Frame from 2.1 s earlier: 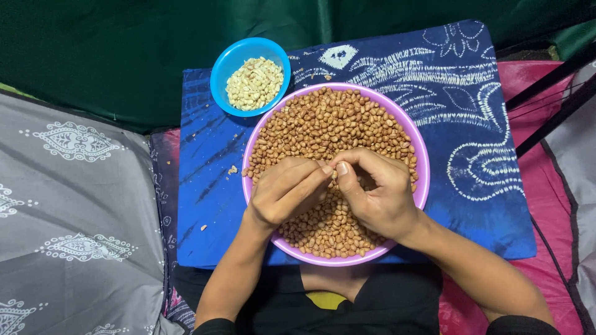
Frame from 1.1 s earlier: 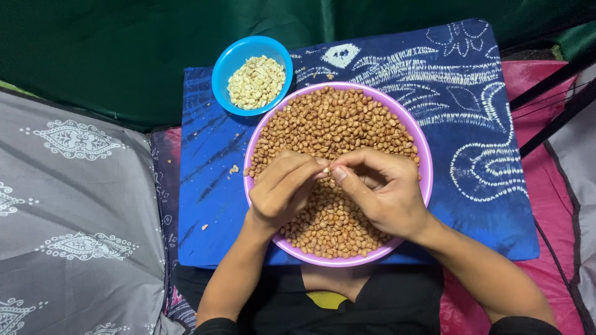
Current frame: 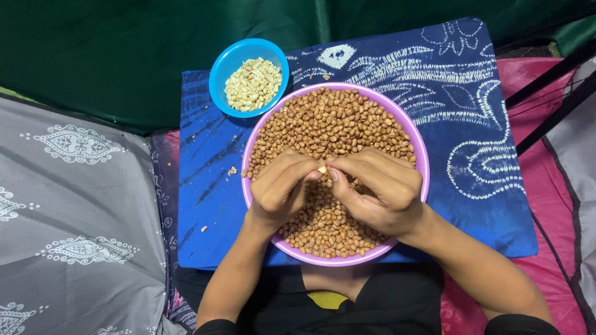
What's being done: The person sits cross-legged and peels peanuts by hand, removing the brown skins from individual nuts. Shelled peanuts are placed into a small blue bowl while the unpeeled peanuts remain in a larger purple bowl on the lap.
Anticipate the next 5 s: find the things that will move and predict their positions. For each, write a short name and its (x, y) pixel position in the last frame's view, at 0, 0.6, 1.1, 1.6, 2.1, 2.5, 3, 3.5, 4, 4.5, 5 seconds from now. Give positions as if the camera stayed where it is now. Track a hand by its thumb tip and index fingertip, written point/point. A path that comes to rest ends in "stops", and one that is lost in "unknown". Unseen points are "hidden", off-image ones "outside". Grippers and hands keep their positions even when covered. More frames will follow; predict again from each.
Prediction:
partly peeled pale peanut: (322, 169) (328, 172) (329, 172) (327, 172) (330, 178) (323, 172) (326, 174) (328, 170) (331, 170) (339, 184) (323, 171)
left hand: (318, 168)/(323, 166) (324, 171)/(325, 169) (326, 172)/(325, 171) (324, 172)/(323, 171) (325, 175)/(326, 177) (318, 168)/(325, 168) (320, 171)/(328, 173) (322, 169)/(326, 172) (326, 169)/(329, 169) (331, 182)/(341, 181) (315, 165)/(325, 173)
right hand: (337, 168)/(329, 168) (339, 172)/(332, 174) (338, 171)/(331, 173) (338, 174)/(329, 174) (335, 172)/(331, 173) (339, 174)/(326, 173) (335, 177)/(329, 175) (336, 174)/(330, 171) (338, 169)/(333, 170) (344, 179)/(340, 180) (349, 170)/(335, 158)

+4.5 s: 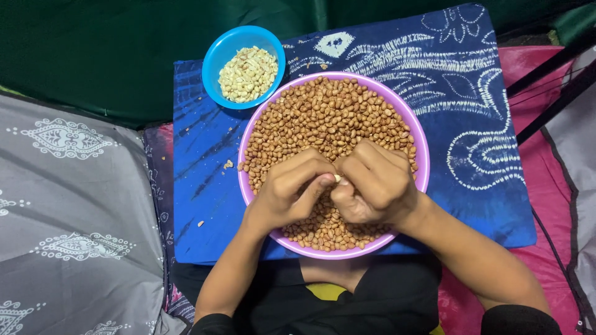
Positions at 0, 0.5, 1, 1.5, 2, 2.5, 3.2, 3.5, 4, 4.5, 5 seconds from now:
partly peeled pale peanut: (337, 178) (321, 165) (319, 161) (312, 153) (243, 94) hidden hidden hidden hidden hidden hidden
left hand: (330, 175)/(339, 174) (314, 158)/(323, 167) (310, 151)/(319, 166) (304, 146)/(310, 161) (240, 99)/(246, 99) (219, 89)/(225, 99) (313, 203)/(274, 155) (295, 182)/(286, 142) (287, 180)/(306, 167) (294, 176)/(275, 144) (273, 179)/(302, 147)
right hand: (343, 172)/(339, 173) (348, 163)/(333, 151) (334, 157)/(321, 159) (318, 162)/(311, 150) (255, 94)/(242, 95) (253, 83)/(250, 86) (350, 199)/(330, 139) (351, 172)/(331, 145) (344, 160)/(331, 148) (337, 176)/(330, 155) (351, 145)/(336, 139)

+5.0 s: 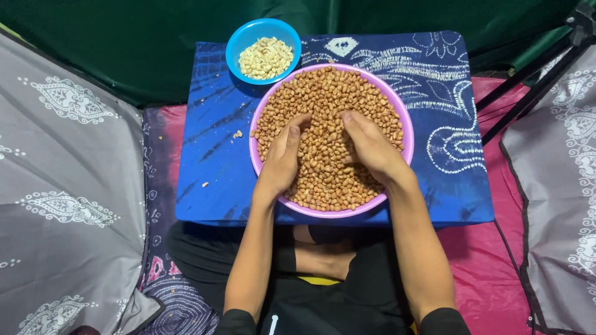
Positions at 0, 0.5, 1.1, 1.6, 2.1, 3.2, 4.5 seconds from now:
left hand: (293, 124)/(311, 115) (293, 125)/(316, 121) (296, 128)/(316, 123) (311, 137)/(321, 129) (299, 134)/(320, 132) (289, 131)/(308, 111) (294, 141)/(303, 132)
right hand: (349, 116)/(335, 118) (351, 127)/(352, 122) (360, 132)/(354, 111) (351, 156)/(349, 137) (348, 160)/(338, 150) (353, 143)/(340, 135) (358, 137)/(350, 122)

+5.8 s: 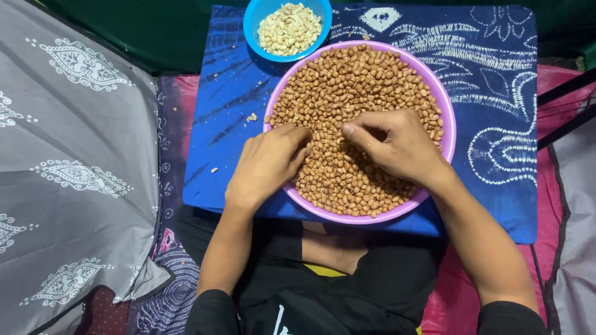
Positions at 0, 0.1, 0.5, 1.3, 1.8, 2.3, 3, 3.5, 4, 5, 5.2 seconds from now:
brown-skinned peanut: hidden hidden (353, 125) (376, 123) (366, 129) (366, 131) (363, 134) (364, 128) stops
left hand: (304, 151)/(306, 140) (305, 150)/(307, 145) (342, 138)/(349, 128) (351, 118)/(352, 125) (360, 130)/(363, 122) (358, 132)/(361, 127) (354, 132)/(358, 129) (355, 128)/(361, 123) (356, 128)/(364, 126) (358, 131)/(358, 129) (357, 130)/(358, 126)
right hand: (349, 129)/(346, 139) (350, 128)/(336, 113) (354, 131)/(355, 115) (383, 126)/(371, 127) (377, 129)/(365, 130) (377, 134)/(371, 133) (371, 138)/(368, 135) (373, 132)/(367, 127) (373, 125)/(369, 122) (378, 129)/(370, 124) (382, 126)/(369, 123)

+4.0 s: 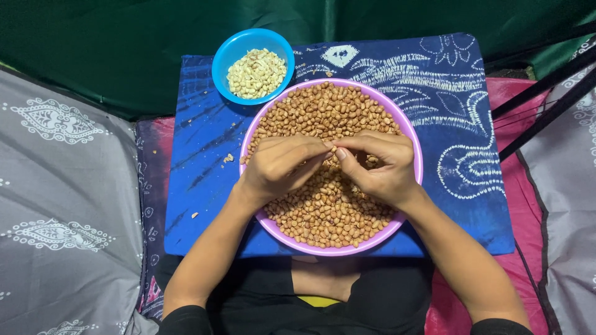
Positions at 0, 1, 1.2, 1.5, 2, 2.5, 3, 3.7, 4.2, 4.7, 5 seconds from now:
right hand: (338, 148)/(333, 146) (341, 153)/(334, 148) (345, 149)/(333, 148) (340, 152)/(335, 150) (342, 151)/(336, 153) (340, 153)/(337, 154) (347, 149)/(339, 152) (342, 151)/(334, 153) (356, 147)/(337, 143) (337, 155)/(329, 150) (343, 152)/(331, 150)

